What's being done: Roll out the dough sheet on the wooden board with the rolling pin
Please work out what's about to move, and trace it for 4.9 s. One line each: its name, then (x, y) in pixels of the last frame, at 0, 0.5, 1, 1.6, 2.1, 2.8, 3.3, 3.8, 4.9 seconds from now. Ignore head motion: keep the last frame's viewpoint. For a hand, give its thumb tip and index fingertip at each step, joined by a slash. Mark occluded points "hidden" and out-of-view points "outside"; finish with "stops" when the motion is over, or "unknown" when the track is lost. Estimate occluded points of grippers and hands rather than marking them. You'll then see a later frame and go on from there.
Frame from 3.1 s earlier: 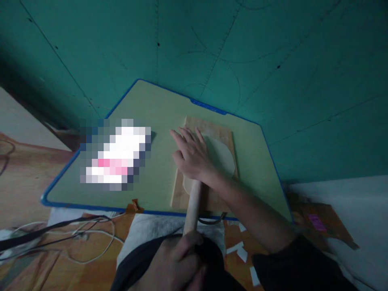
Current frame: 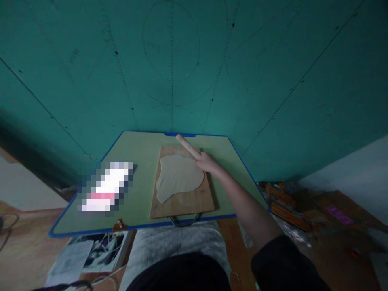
wooden rolling pin: (196, 154) (198, 156) (208, 164) (225, 184) (219, 176) (211, 169) (211, 168) (214, 172) (199, 186)
flat dough sheet: (179, 175) (179, 177) (183, 178) (190, 192) (189, 191) (191, 191) (191, 190) (191, 191) (184, 191)
right hand: (195, 163)/(194, 159) (194, 162)/(194, 160) (202, 173)/(203, 172) (218, 189)/(222, 191) (212, 180)/(214, 181) (206, 175)/(207, 174) (205, 175)/(205, 174) (208, 179)/(209, 178) (197, 193)/(207, 191)

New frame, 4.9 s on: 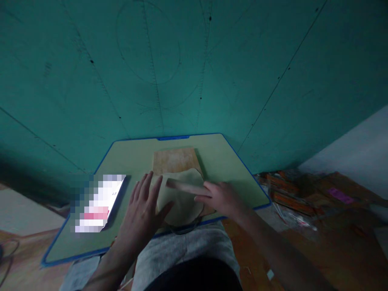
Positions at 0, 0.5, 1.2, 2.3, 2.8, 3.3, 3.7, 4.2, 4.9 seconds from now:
wooden rolling pin: (197, 190) (181, 194) (184, 182) (186, 182) (181, 190) (191, 191) (211, 175) (223, 175) (222, 175)
left hand: (170, 200)/(166, 181) (157, 203)/(160, 193) (173, 169)/(170, 159) (190, 161)/(188, 153) (174, 177)/(177, 165) (184, 181)/(180, 171) (151, 169)/(155, 170) (158, 177)/(153, 182) (157, 174)/(158, 176)
right hand: (196, 197)/(205, 194) (199, 180)/(196, 176) (196, 171)/(193, 162) (194, 194)/(187, 179) (183, 206)/(186, 181) (198, 186)/(199, 174) (214, 185)/(214, 182) (229, 183)/(229, 184) (229, 184)/(227, 184)

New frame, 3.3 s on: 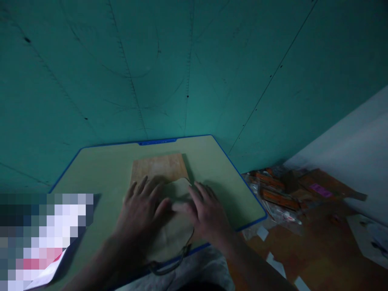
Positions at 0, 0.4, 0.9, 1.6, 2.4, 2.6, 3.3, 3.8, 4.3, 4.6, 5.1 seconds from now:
wooden rolling pin: (177, 207) (201, 185) (214, 183) (213, 184) (207, 191) (206, 189) (205, 190) (174, 215) (173, 195) (174, 202) (131, 157)
flat dough sheet: (170, 222) (170, 222) (166, 215) (165, 216) (165, 215) (165, 215) (166, 214) (165, 218) stops
left hand: (168, 195)/(165, 182) (125, 185)/(132, 184) (137, 191)/(131, 198) (135, 189)/(137, 190) (121, 190)/(121, 192) (116, 190)/(118, 195) (125, 198)/(124, 206) (154, 226)/(157, 212) (164, 206)/(159, 190) (166, 215)/(164, 200) (137, 172)/(131, 169)
right hand: (186, 201)/(187, 185) (204, 198)/(204, 194) (221, 195)/(221, 193) (221, 196)/(219, 194) (216, 200)/(214, 196) (216, 200)/(214, 196) (215, 202)/(214, 196) (193, 214)/(191, 207) (182, 165)/(183, 162) (188, 174)/(186, 170) (179, 177)/(177, 175)

